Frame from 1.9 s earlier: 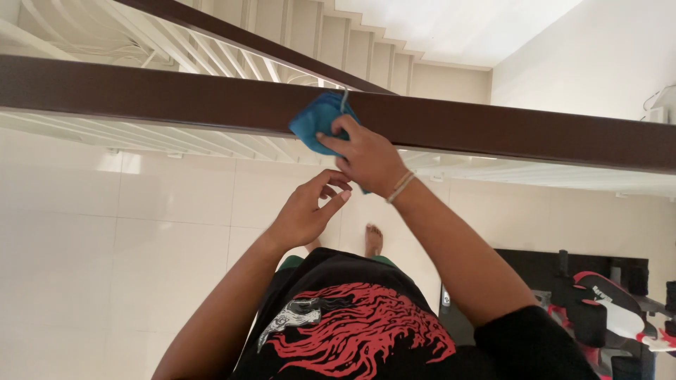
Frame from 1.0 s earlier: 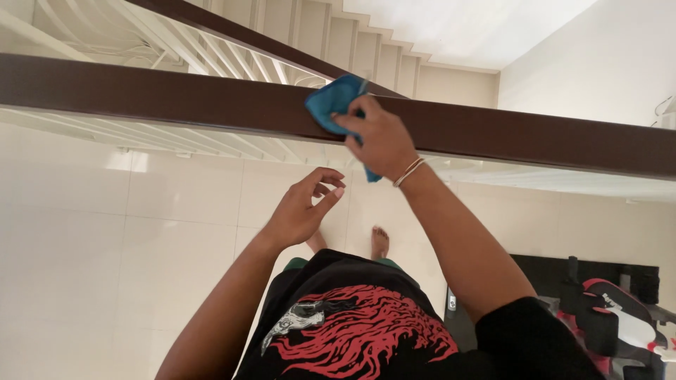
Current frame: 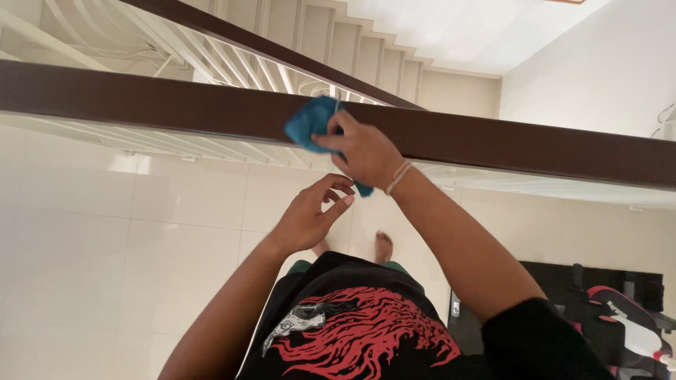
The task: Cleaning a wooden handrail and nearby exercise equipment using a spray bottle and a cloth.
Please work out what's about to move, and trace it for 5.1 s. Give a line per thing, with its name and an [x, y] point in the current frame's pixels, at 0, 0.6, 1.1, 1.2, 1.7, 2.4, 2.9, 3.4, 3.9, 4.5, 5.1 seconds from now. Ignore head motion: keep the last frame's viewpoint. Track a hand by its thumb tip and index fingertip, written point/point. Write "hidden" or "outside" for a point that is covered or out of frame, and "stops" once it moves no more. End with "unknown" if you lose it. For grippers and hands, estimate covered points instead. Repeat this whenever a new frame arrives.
blue cleaning cloth: [315, 123] [322, 131] [299, 118] [325, 110] [315, 118] [298, 104] [284, 99] [269, 108] [218, 106] [214, 112] [226, 90]
left hand: [349, 199]/[349, 184] [337, 200]/[338, 187] [320, 204]/[321, 191] [313, 202]/[315, 188] [311, 205]/[312, 197] [350, 191]/[346, 187] [356, 200]/[347, 187] [336, 182]/[323, 170] [291, 196]/[284, 177] [256, 197]/[250, 174] [233, 186]/[227, 164]
right hand: [343, 150]/[325, 133] [341, 162]/[317, 148] [320, 151]/[298, 135] [338, 143]/[316, 126] [330, 150]/[309, 134] [318, 141]/[305, 122] [306, 133]/[290, 122] [295, 133]/[278, 121] [251, 131]/[233, 119] [240, 142]/[221, 131] [245, 121]/[225, 109]

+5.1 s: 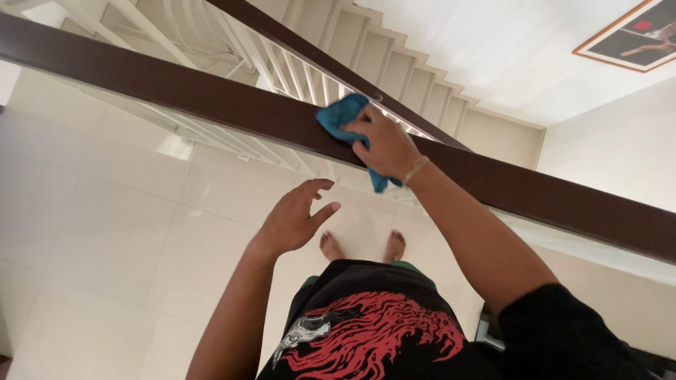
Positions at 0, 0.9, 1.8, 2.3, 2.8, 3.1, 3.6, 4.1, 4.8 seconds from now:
blue cleaning cloth: [344, 117] [294, 128] [280, 92] [300, 94] [293, 122] [275, 129] [317, 144] [269, 129] [260, 140]
left hand: [338, 206]/[331, 184] [337, 202]/[331, 188] [336, 209]/[329, 188] [319, 213]/[312, 193] [319, 211]/[313, 190] [329, 213]/[323, 196] [336, 213]/[331, 196] [320, 220]/[316, 203] [297, 227]/[292, 206]
right hand: [353, 147]/[338, 133] [314, 153]/[298, 143] [297, 120]/[283, 109] [312, 122]/[300, 109] [305, 149]/[291, 140] [296, 155]/[282, 145] [333, 174]/[318, 158] [289, 164]/[271, 146] [275, 161]/[273, 153]

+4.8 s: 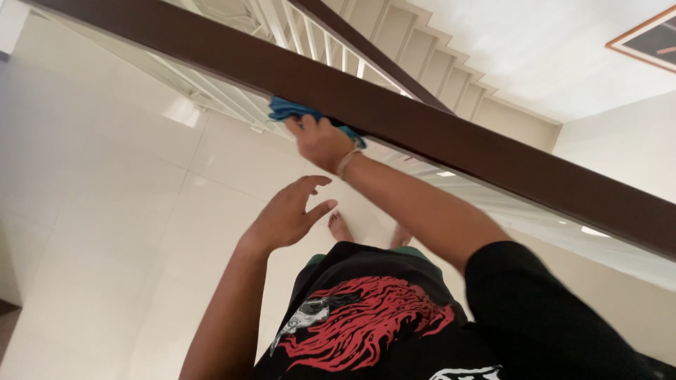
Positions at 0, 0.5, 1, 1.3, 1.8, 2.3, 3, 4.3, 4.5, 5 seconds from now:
blue cleaning cloth: [296, 111] [295, 111] [360, 137] [407, 146] [447, 169] [494, 193] [526, 198] [506, 163] [515, 157] [488, 140]
left hand: [334, 206]/[328, 184] [338, 206]/[331, 184] [364, 206]/[358, 183] [383, 205]/[378, 181] [423, 212]/[418, 188] [443, 209]/[438, 183] [469, 199]/[468, 176] [472, 209]/[469, 184] [452, 209]/[449, 184] [422, 207]/[418, 182]
right hand: [309, 135]/[308, 126] [307, 135]/[305, 124] [370, 161]/[370, 150] [410, 175]/[405, 163] [454, 196]/[446, 184] [498, 210]/[497, 206] [524, 218]/[515, 212] [501, 135]/[502, 125] [493, 125]/[501, 130] [463, 108]/[468, 112]

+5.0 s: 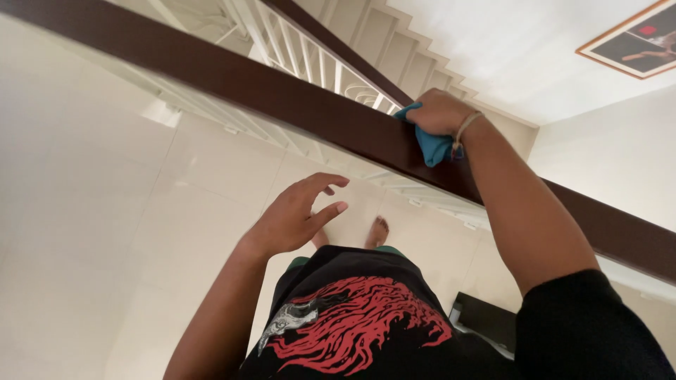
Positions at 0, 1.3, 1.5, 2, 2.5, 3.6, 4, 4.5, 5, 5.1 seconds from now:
blue cleaning cloth: [431, 144] [313, 88] [299, 81] [208, 73] [217, 90] [306, 161] [287, 161] [206, 67] [222, 61] [232, 65]
left hand: [345, 209]/[345, 184] [252, 206]/[254, 183] [249, 205]/[251, 183] [245, 206]/[247, 183] [253, 212]/[253, 189] [289, 163]/[296, 153] [279, 172]/[284, 156] [230, 192]/[232, 171] [226, 180]/[234, 164] [231, 176]/[239, 161]
right hand: [405, 112]/[412, 116] [286, 55]/[294, 57] [290, 62]/[296, 61] [226, 104]/[208, 79] [238, 122]/[214, 98] [319, 168]/[341, 113] [283, 196]/[290, 128] [209, 94]/[196, 56] [214, 90]/[217, 56] [224, 93]/[228, 59]

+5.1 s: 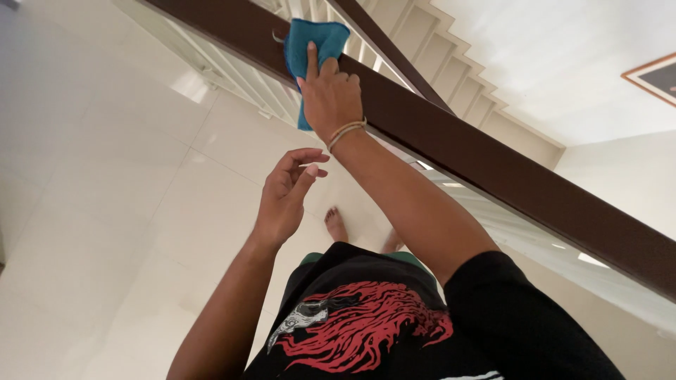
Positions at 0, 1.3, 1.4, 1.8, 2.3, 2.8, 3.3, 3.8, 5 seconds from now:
blue cleaning cloth: [316, 53] [662, 256] outside outside outside outside outside [642, 285] [408, 109]
left hand: [313, 168]/[319, 153] [608, 271]/[604, 267] [620, 280]/[615, 276] [662, 309]/[656, 305] [672, 322]/[665, 317] [668, 321]/[661, 316] [641, 313]/[638, 308] [575, 287]/[574, 283] [277, 235]/[288, 226]
right hand: [302, 80]/[312, 46] [633, 266]/[669, 249] [660, 281]/outside outside outside outside outside outside/[650, 278] [429, 117]/[413, 101]

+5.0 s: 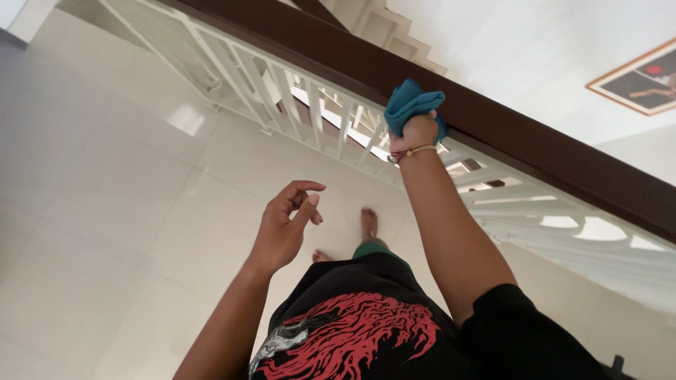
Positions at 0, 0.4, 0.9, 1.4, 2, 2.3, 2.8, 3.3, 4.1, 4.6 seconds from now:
blue cleaning cloth: [412, 104] [343, 89] [287, 83] [238, 87] [320, 59] [302, 48] [368, 82] [492, 137] [660, 227] outside
left hand: [317, 198]/[325, 191] [285, 193]/[294, 186] [258, 187]/[265, 182] [249, 196]/[256, 189] [270, 182]/[277, 176] [269, 178]/[276, 172] [324, 157]/[329, 151] [392, 192]/[396, 186] [592, 252]/[590, 246] [672, 278]/[667, 273]
right hand: [432, 110]/[416, 97] [362, 91]/[352, 82] [303, 81]/[297, 81] [241, 63]/[236, 80] [291, 39]/[319, 47] [269, 24]/[304, 35] [338, 61]/[369, 77] [462, 115]/[481, 130] [638, 200]/[660, 218] outside

